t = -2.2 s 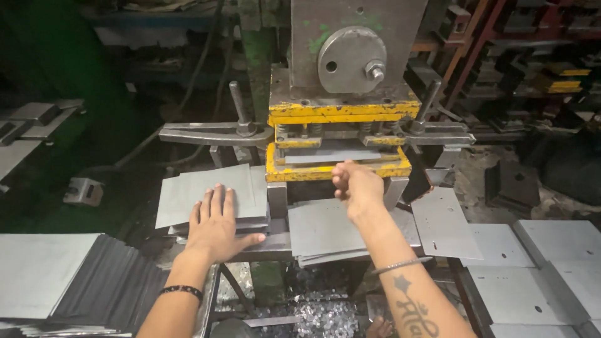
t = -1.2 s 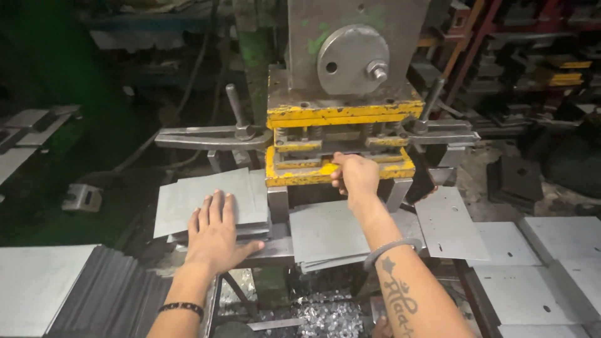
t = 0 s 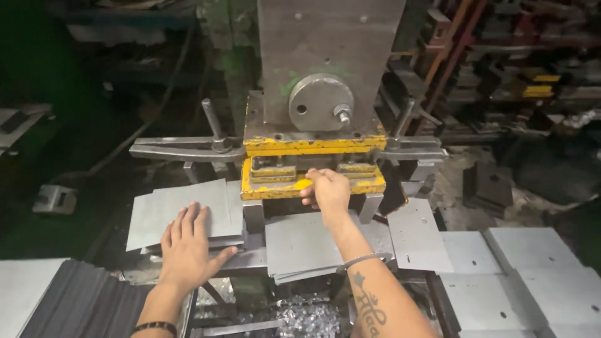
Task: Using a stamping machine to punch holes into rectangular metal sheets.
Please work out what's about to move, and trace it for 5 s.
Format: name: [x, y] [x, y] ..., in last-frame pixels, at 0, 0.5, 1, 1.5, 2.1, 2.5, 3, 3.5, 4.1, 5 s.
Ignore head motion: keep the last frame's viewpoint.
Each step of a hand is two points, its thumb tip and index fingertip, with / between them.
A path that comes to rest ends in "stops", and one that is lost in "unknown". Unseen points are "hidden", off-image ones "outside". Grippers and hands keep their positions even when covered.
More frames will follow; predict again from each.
grey rectangular metal sheet: [315, 169] [314, 165] [311, 165] [313, 167] [311, 221] [298, 246] stops
grey rectangular metal sheet: [178, 212] [178, 212] [178, 212] [178, 212] [178, 212] [197, 213] [268, 253] [318, 194] [314, 175] [315, 169]
left hand: [234, 249]/[202, 205] [237, 247]/[202, 207] [233, 244]/[202, 205] [235, 249]/[204, 204] [227, 245]/[203, 212] [178, 235]/[177, 220] [233, 211]/[229, 207] [238, 249]/[205, 206] stops
right hand: [311, 170]/[308, 177] [312, 168]/[308, 175] [313, 171]/[309, 175] [314, 168]/[314, 170] [320, 250]/[318, 258] [316, 268]/[313, 280] [282, 275]/[276, 272] [324, 219]/[325, 222] [311, 185]/[306, 187] [310, 172]/[306, 172]

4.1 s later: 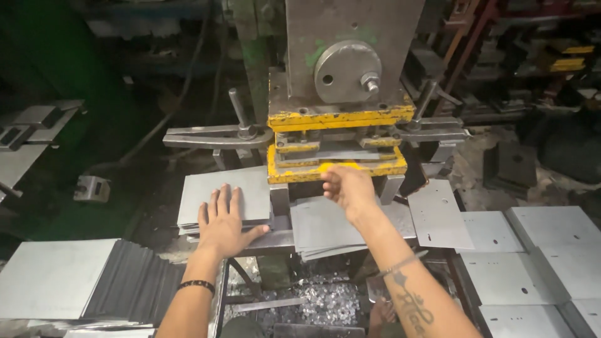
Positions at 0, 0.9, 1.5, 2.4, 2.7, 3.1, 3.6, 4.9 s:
grey rectangular metal sheet: [338, 157] [339, 150] [339, 151] [337, 165] [348, 217] [321, 233] stops
grey rectangular metal sheet: [224, 194] [224, 194] [224, 194] [224, 194] [224, 194] [240, 201] [332, 208] [339, 152]
left hand: [267, 232]/[233, 188] [267, 231]/[234, 186] [267, 230]/[234, 186] [264, 229]/[232, 187] [254, 223]/[232, 186] [237, 178]/[219, 184] [255, 197]/[240, 184] [251, 214]/[221, 188]
right hand: [335, 167]/[331, 169] [334, 155]/[330, 154] [333, 155]/[328, 158] [343, 175]/[344, 181] [352, 240]/[348, 248] [326, 251]/[318, 253] [340, 223]/[339, 214] [334, 153]/[332, 154]

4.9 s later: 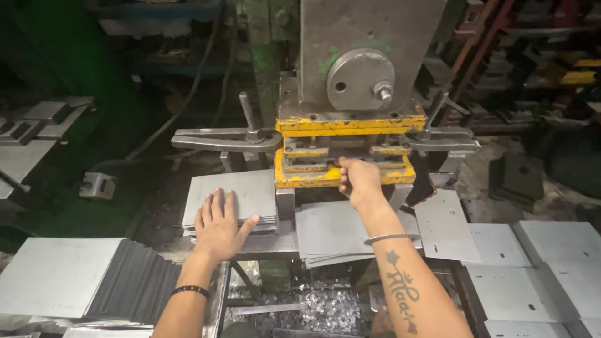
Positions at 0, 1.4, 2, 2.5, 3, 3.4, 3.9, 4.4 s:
grey rectangular metal sheet: [347, 160] [345, 158] [345, 173] [353, 228] [336, 233] stops
grey rectangular metal sheet: [230, 196] [230, 196] [230, 196] [231, 204] [288, 237] [360, 198] [341, 166] [345, 158]
left hand: [256, 219]/[227, 191] [258, 218]/[227, 190] [257, 219]/[226, 190] [229, 234]/[230, 205] [279, 205]/[259, 213] [254, 206]/[236, 193] [256, 215]/[230, 192] [256, 216]/[230, 193]
right hand: [341, 160]/[340, 161] [341, 159]/[340, 164] [349, 186]/[349, 190] [355, 250]/[352, 254] [308, 267]/[300, 256] [362, 218]/[357, 214] [343, 175]/[340, 177] [335, 162]/[332, 162]

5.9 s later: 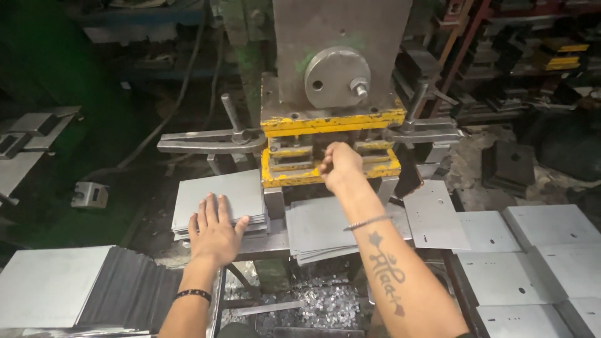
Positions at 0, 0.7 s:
grey rectangular metal sheet: [327, 153] [340, 222]
left hand: [244, 217]/[218, 195] [215, 218]/[218, 200]
right hand: [331, 148]/[331, 149] [349, 244]/[344, 249]

